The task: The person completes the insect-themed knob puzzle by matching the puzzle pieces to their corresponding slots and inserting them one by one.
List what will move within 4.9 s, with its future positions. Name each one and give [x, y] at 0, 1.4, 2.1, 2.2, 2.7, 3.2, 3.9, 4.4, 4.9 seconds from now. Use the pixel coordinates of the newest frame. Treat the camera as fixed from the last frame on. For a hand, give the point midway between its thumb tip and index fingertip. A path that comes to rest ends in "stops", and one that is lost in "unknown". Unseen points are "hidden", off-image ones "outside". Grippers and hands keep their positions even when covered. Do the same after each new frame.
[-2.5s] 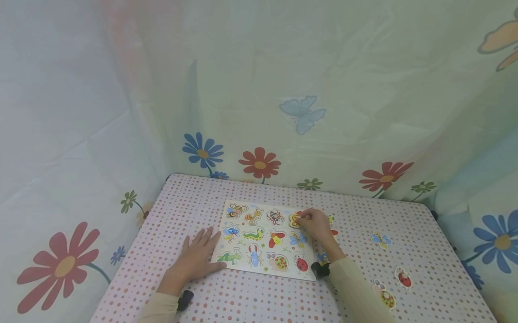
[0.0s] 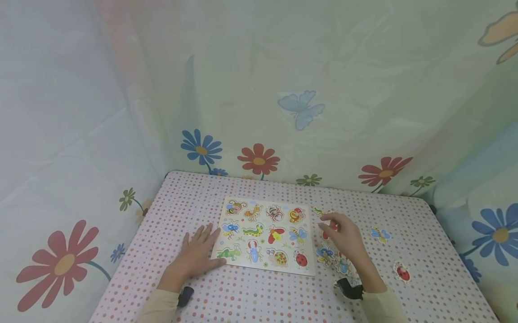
blue ant puzzle piece: [325, 256] [324, 255] [324, 255] [324, 255] [319, 252] [303, 248] [274, 237] [253, 230] [237, 228]
right hand: [332, 222] [334, 254] [334, 253] [335, 252] [330, 250] [315, 245] [286, 235] [264, 229] [247, 227]

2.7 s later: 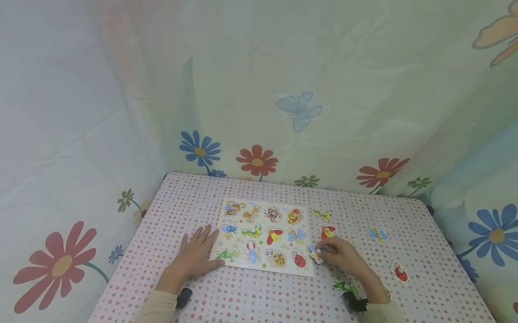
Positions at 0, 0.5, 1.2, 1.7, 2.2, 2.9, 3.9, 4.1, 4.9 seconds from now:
blue ant puzzle piece: [317, 253] [301, 248] [273, 237] [252, 231] [236, 229] [229, 231] stops
right hand: [328, 251] [314, 246] [284, 236] [262, 229] [246, 228] [238, 229] [238, 231] [238, 231] [256, 220]

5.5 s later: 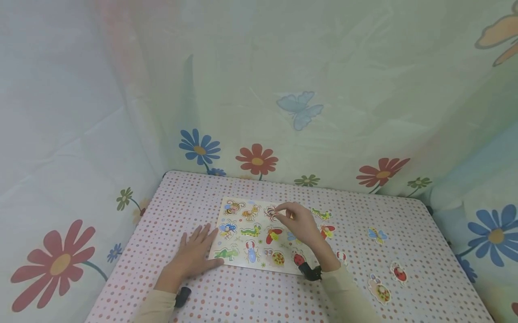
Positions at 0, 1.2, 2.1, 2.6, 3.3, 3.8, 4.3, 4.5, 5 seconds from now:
green caterpillar puzzle piece: [322, 214] [322, 214] [321, 215] [320, 214] [300, 214] [279, 220] [258, 227] [254, 229] [250, 230]
right hand: [287, 214] [334, 207] [334, 214] [333, 213] [315, 214] [291, 220] [270, 226] [265, 227] [260, 230]

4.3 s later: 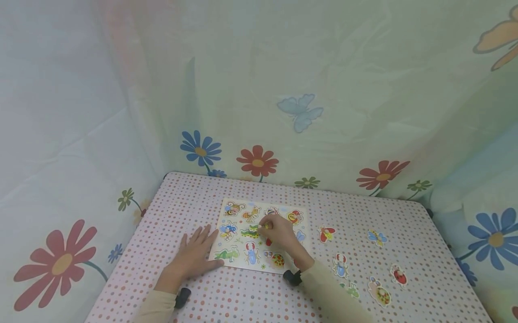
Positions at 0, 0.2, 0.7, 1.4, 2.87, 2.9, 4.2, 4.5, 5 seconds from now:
right hand: [270, 227] [265, 229] [260, 231] [260, 233] [268, 224] [268, 223] [333, 220] [339, 222] [340, 230]

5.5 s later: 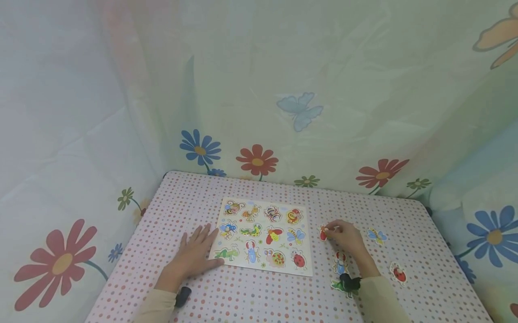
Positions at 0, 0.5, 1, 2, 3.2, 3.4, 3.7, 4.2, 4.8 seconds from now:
red-winged firefly puzzle piece: [325, 232] [325, 232] [322, 231] [294, 232] [274, 234] stops
right hand: [338, 230] [338, 231] [334, 228] [305, 229] [284, 233] stops

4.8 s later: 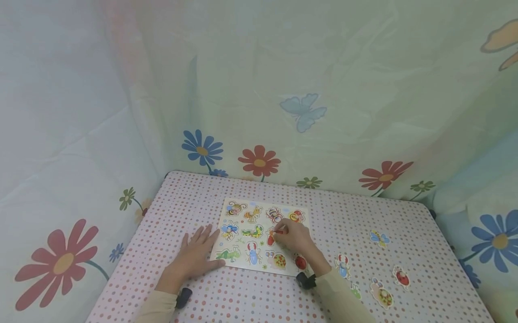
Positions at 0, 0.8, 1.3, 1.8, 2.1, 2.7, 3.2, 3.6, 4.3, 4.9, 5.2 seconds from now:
blue dragonfly puzzle piece: [380, 238] [380, 238] [380, 238] [380, 238] [380, 238] [380, 238] [380, 238] [379, 238] [378, 237] [369, 233] [357, 231]
right hand: [286, 233] [310, 228] [335, 233] [348, 243] [353, 249] [373, 247] [391, 240] [396, 238] [396, 240] [387, 235] [373, 231]

